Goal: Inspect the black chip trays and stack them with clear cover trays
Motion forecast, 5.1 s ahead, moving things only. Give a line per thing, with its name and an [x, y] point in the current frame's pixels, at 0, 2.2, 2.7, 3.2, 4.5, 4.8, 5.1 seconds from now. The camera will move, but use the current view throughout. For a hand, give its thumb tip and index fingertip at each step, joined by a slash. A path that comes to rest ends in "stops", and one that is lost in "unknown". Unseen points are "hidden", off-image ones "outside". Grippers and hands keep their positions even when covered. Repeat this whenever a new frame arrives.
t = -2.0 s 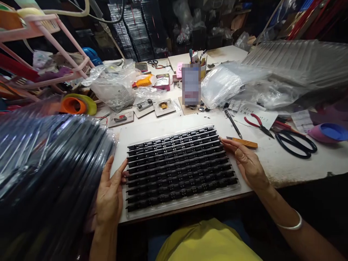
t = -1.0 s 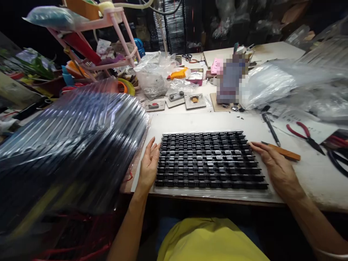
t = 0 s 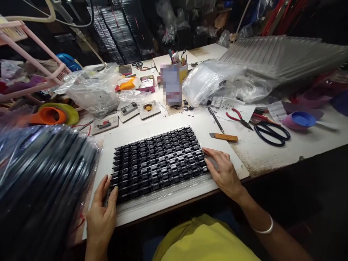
black chip tray: [158, 164] hidden hidden [162, 191] [160, 168] [161, 168] [175, 202]
clear ribbed cover tray: [35, 170] outside [30, 163] outside [165, 162] [166, 161] [178, 190]
left hand: [117, 188]/[107, 175] [30, 200]/[36, 198] [87, 208]/[92, 214] [113, 189]/[96, 175] [118, 175]/[118, 162] [118, 178]/[117, 166] [108, 232]/[118, 204]

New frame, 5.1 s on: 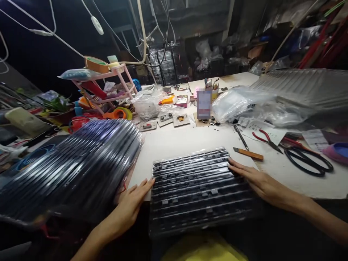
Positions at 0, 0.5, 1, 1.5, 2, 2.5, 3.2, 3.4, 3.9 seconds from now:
black chip tray: [198, 190] [200, 196] [187, 163] [189, 164] [187, 165] [187, 163] [186, 167] [189, 166] [190, 166]
clear ribbed cover tray: [198, 188] [200, 195] [187, 162] [189, 165] [187, 165] [187, 163] [186, 167] [189, 166] [190, 166]
left hand: [145, 198]/[155, 179] [145, 200]/[152, 185] [144, 150]/[146, 160] [162, 160]/[161, 151] [178, 167]/[176, 153] [179, 166]/[175, 152] [154, 160]/[156, 153] [147, 169]/[149, 160] [148, 170]/[152, 162]
right hand: [245, 180]/[228, 167] [262, 196]/[238, 183] [222, 142]/[224, 150] [203, 160]/[201, 148] [192, 180]/[190, 161] [189, 173]/[185, 151] [198, 162]/[194, 152] [223, 155]/[224, 149] [220, 152]/[221, 146]

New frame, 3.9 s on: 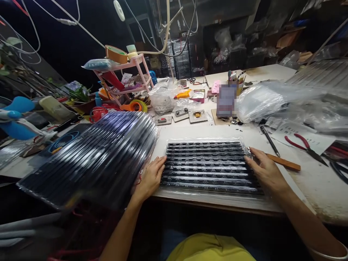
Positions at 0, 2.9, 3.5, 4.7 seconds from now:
clear ribbed cover tray: [208, 167] hidden [219, 127] [206, 158]
left hand: [163, 166]/[167, 157] [174, 175]/[177, 166] [170, 151]/[173, 154] [155, 163]/[159, 165]

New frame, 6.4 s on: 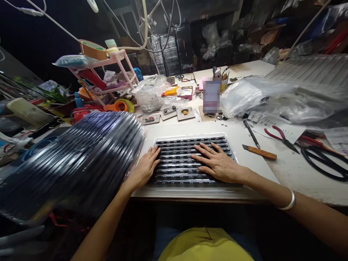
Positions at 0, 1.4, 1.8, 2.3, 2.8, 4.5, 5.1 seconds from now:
black chip tray: [193, 162] [191, 142] [191, 164] [193, 164] [192, 164] outside [331, 255]
clear ribbed cover tray: [193, 161] [191, 136] [191, 162] [193, 163] [192, 164] [333, 259] [328, 255]
left hand: [161, 159]/[162, 148] [138, 140]/[145, 139] [153, 146]/[152, 156] [185, 153]/[177, 137] [165, 155]/[167, 145] [308, 251]/[300, 253] [289, 231]/[287, 235]
right hand: [200, 169]/[192, 155] [251, 128]/[247, 127] [220, 145]/[229, 152] [187, 157]/[186, 141] [206, 156]/[203, 142] outside outside

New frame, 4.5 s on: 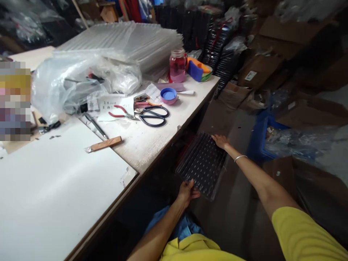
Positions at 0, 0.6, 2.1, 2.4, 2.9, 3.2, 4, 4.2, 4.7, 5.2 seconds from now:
left hand: [193, 177]/[193, 181] [185, 172]/[188, 174] unknown

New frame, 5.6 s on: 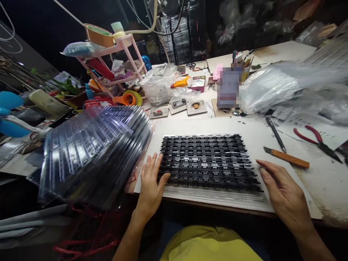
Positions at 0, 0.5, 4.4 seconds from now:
black chip tray: [206, 162] [207, 182] [202, 172]
left hand: [166, 173]/[163, 156] [149, 182]/[151, 173] [151, 168]/[155, 161]
right hand: [261, 172]/[256, 161] [279, 199]/[272, 186] [283, 160]/[262, 150]

